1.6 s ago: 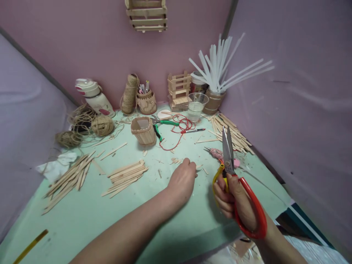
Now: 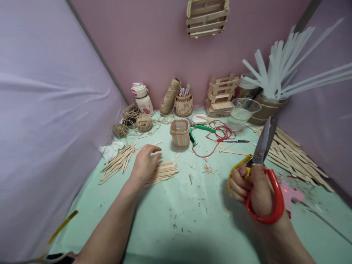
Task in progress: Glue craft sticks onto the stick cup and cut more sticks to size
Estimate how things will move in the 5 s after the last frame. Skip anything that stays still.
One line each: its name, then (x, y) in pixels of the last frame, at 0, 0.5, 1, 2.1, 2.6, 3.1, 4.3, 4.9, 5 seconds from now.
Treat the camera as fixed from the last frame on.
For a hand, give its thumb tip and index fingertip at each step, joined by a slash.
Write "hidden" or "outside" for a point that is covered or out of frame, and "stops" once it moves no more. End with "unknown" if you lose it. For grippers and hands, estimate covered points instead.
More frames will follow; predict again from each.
red and yellow scissors: (257, 169) (258, 169) (257, 169) (262, 220) (242, 226) (239, 226) (237, 227) (237, 224) (236, 223)
wooden craft stick: hidden hidden hidden (211, 199) (214, 209) (215, 207) (216, 215) (218, 214) (218, 212)
left hand: (158, 153)/(160, 151) (162, 160)/(164, 163) (162, 159)/(166, 162) (217, 182)/(214, 184) (216, 189)/(214, 191) (218, 190)/(214, 193) (221, 192)/(218, 196) stops
right hand: (254, 159)/(245, 178) (252, 160)/(245, 178) (256, 162)/(244, 179) (252, 222)/(249, 240) (224, 231)/(242, 241) (223, 237)/(239, 241) (222, 220)/(235, 241) (220, 222)/(232, 239) (219, 220)/(233, 237)

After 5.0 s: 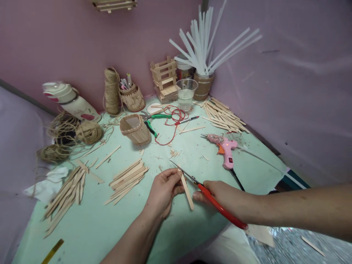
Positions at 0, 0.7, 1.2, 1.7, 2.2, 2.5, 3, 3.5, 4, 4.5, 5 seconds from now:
red and yellow scissors: (202, 189) (200, 187) (200, 179) (210, 166) (207, 152) (202, 162) (204, 191) (202, 191) (202, 193) (203, 194) (206, 194)
wooden craft stick: (186, 190) (185, 189) (184, 184) (182, 174) (191, 185) (182, 184) (179, 183) (180, 184) (182, 186) (184, 188) (185, 189)
left hand: (185, 170)/(184, 175) (184, 171)/(183, 176) (179, 169)/(178, 172) (173, 167)/(171, 170) (193, 184)/(189, 177) (188, 177)/(185, 176) (183, 173)/(178, 171) (184, 173)/(179, 174) (185, 174)/(181, 175) (186, 175)/(182, 175) (187, 176)/(184, 176)
right hand: (190, 196)/(203, 201) (185, 192)/(200, 202) (187, 189)/(201, 193) (194, 180)/(201, 179) (196, 162)/(203, 159) (190, 170)/(202, 174) (194, 205)/(205, 200) (193, 208)/(204, 200) (194, 208)/(206, 203) (194, 200)/(203, 202) (192, 199)/(205, 203)

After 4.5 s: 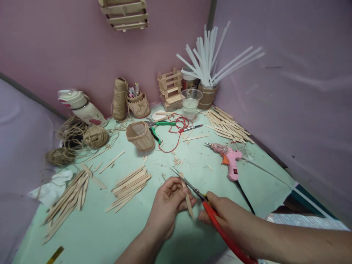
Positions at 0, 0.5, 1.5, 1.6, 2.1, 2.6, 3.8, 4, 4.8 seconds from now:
red and yellow scissors: (207, 206) (210, 206) (204, 191) (203, 190) (201, 142) (202, 143) (213, 179) (220, 197) (211, 202)
wooden craft stick: (188, 199) (189, 200) (186, 196) (186, 196) (177, 185) (71, 185) hidden hidden hidden
wooden craft stick: hidden hidden hidden hidden hidden hidden (181, 186) (182, 188) (191, 195)
left hand: (190, 185)/(186, 185) (191, 186)/(188, 186) (189, 183)/(186, 184) (188, 182)/(185, 183) (182, 178)/(177, 173) (86, 176)/(84, 168) (182, 171)/(180, 173) (182, 174)/(180, 173) (189, 183)/(185, 184)

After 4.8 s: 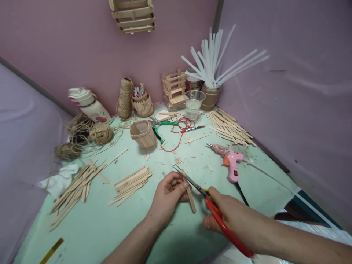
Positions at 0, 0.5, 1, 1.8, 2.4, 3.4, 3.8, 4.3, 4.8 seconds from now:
red and yellow scissors: (209, 202) (209, 201) (208, 203) (207, 202) (205, 197) (219, 169) (206, 172) (207, 199) (206, 201)
wooden craft stick: (190, 194) (190, 194) (191, 197) (192, 203) (190, 199) (190, 181) (195, 206) (185, 191) (187, 192)
left hand: (188, 182)/(184, 183) (188, 181)/(186, 182) (190, 181)/(187, 184) (192, 183)/(190, 187) (191, 182)/(188, 186) (184, 178)/(177, 183) (200, 192)/(197, 198) (185, 178)/(184, 179) (186, 179)/(185, 182)
right hand: (201, 219)/(212, 213) (200, 221)/(209, 211) (198, 213)/(209, 213) (195, 206)/(207, 213) (191, 202)/(208, 213) (203, 177)/(212, 178) (196, 181)/(206, 180) (197, 216)/(211, 209) (197, 218)/(207, 208)

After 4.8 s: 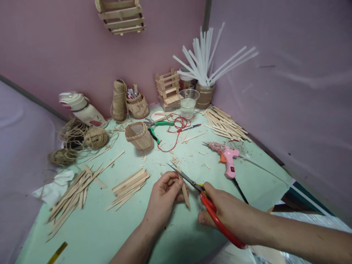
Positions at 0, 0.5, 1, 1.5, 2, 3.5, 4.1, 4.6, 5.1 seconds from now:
red and yellow scissors: (204, 199) (204, 199) (204, 200) (205, 199) (202, 198) (217, 184) (221, 187) (223, 188) (233, 192)
left hand: (183, 179)/(183, 181) (184, 179)/(183, 181) (186, 179)/(185, 181) (186, 179)/(185, 183) (187, 180)/(186, 186) (196, 117)/(196, 120) (199, 116)/(200, 118) (185, 149)/(188, 152) (193, 156)/(193, 161)
right hand: (196, 217)/(206, 206) (196, 218)/(207, 207) (194, 205)/(205, 210) (192, 206)/(206, 209) (187, 200)/(201, 211) (218, 177)/(203, 194) (216, 183)/(203, 192) (215, 185)/(210, 198) (222, 190)/(218, 201)

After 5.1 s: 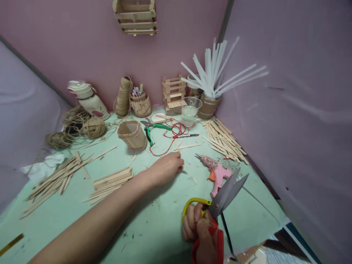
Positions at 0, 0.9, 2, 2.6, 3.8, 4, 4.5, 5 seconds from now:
red and yellow scissors: (212, 216) (214, 212) (195, 174) (193, 174) (192, 215) (185, 215) (179, 214) (179, 213)
left hand: (182, 167)/(181, 171) (180, 172)/(184, 174) (87, 160)/(94, 154) (114, 177)/(117, 178) (163, 183)/(164, 186) (162, 183)/(163, 185) (163, 186)/(163, 188) (164, 186)/(163, 189)
right hand: (200, 211)/(196, 222) (196, 206)/(196, 220) (181, 169)/(190, 188) (178, 170)/(188, 188) (180, 222)/(190, 234) (168, 227)/(185, 233) (163, 228)/(182, 224) (163, 228)/(182, 224)

